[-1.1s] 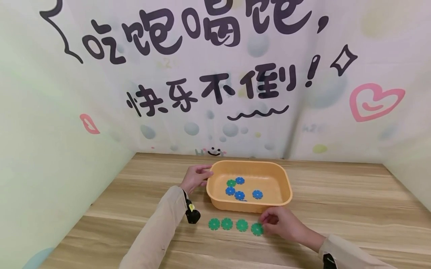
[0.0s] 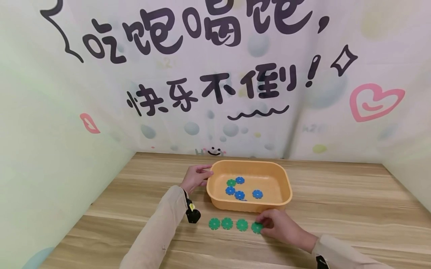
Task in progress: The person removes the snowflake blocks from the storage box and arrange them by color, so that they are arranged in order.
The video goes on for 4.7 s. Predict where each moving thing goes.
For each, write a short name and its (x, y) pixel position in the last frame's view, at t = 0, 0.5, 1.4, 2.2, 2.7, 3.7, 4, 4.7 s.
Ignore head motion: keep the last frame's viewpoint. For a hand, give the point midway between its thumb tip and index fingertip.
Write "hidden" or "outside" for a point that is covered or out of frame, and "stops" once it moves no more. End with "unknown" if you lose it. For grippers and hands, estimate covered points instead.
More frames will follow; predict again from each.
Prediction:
blue snowflake block: (240, 180) (240, 180) (240, 180) hidden hidden (241, 194) stops
right hand: (257, 228) (257, 226) (230, 171) (229, 178) (228, 184) (231, 188) (231, 187) (234, 183)

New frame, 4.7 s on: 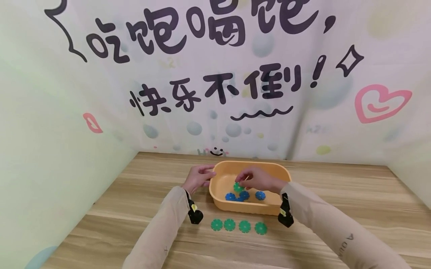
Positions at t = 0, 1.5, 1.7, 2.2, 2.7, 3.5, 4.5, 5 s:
green snowflake block: (238, 187) (277, 232) stops
right hand: (237, 184) (276, 227) (277, 226) (275, 225) (275, 225) (281, 219) (255, 186) (254, 191)

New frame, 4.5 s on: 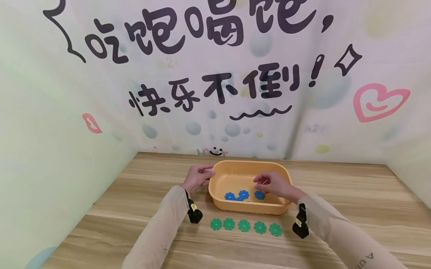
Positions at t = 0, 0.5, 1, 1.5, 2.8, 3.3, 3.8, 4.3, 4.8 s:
blue snowflake block: (259, 195) (259, 195) (258, 194) (261, 192) (227, 236) (220, 237) (216, 240) stops
right hand: (254, 185) (253, 190) (256, 195) (259, 193) (226, 232) (219, 233) (215, 237) (217, 230) (233, 190)

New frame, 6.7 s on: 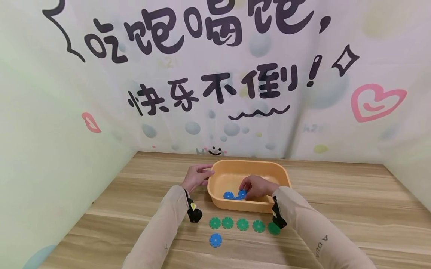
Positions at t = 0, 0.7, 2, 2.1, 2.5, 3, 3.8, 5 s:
blue snowflake block: (242, 194) (241, 191) (231, 235) (230, 235) (229, 238) stops
right hand: (242, 194) (241, 188) (229, 230) (229, 230) (228, 235) (228, 235) (228, 218) (225, 187)

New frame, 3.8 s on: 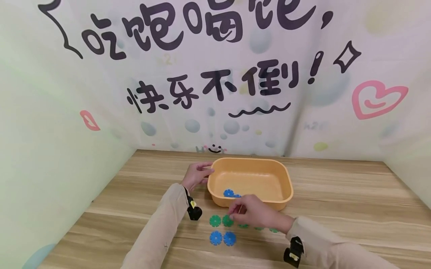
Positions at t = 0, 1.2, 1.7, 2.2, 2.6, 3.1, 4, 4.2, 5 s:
blue snowflake block: (228, 193) (228, 193) (228, 194) (228, 193) (229, 194) (228, 191) (240, 213) (241, 225) (245, 236)
right hand: (229, 217) (225, 186) (226, 190) (227, 194) (228, 193) (228, 189) (238, 209) (239, 221) (242, 233)

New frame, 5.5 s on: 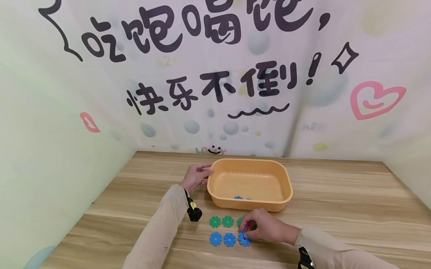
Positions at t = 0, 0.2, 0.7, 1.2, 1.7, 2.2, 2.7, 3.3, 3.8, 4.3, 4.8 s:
blue snowflake block: (249, 200) (249, 200) (249, 200) (249, 200) (249, 200) (249, 200) (245, 199) (241, 195) (243, 191) (244, 190) (246, 189)
right hand: (241, 234) (242, 233) (247, 199) (253, 187) (254, 192) (256, 197) (246, 199) (241, 194) (240, 189) (243, 191) (246, 186)

